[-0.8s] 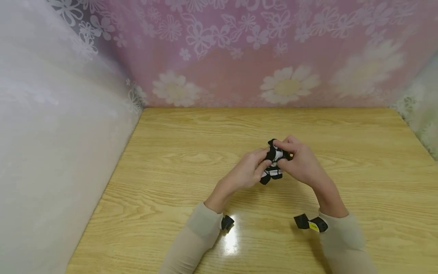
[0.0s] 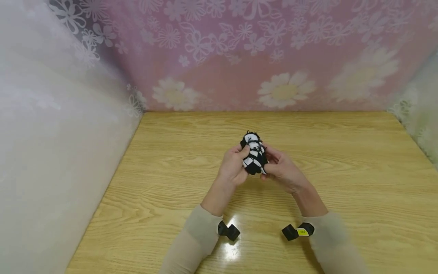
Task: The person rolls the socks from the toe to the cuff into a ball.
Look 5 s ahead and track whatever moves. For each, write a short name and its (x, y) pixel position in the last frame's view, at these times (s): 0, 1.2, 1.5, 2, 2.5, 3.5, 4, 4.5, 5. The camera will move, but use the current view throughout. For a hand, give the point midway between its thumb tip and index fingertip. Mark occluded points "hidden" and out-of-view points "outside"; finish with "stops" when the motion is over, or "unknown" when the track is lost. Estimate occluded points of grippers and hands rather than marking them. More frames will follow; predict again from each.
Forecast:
black and white patterned socks: (254, 153) (246, 149) (242, 149) (256, 147) (261, 146) (273, 153) (273, 156) (256, 149) (262, 157)
left hand: (256, 141) (245, 137) (241, 139) (253, 138) (259, 139) (268, 147) (275, 166) (259, 154) (264, 167)
right hand: (262, 155) (261, 156) (253, 163) (272, 158) (281, 156) unknown

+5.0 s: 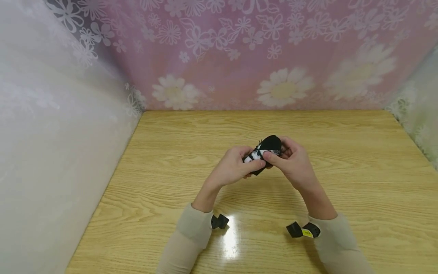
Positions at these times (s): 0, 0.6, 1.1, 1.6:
left hand: (266, 163) (260, 146) stops

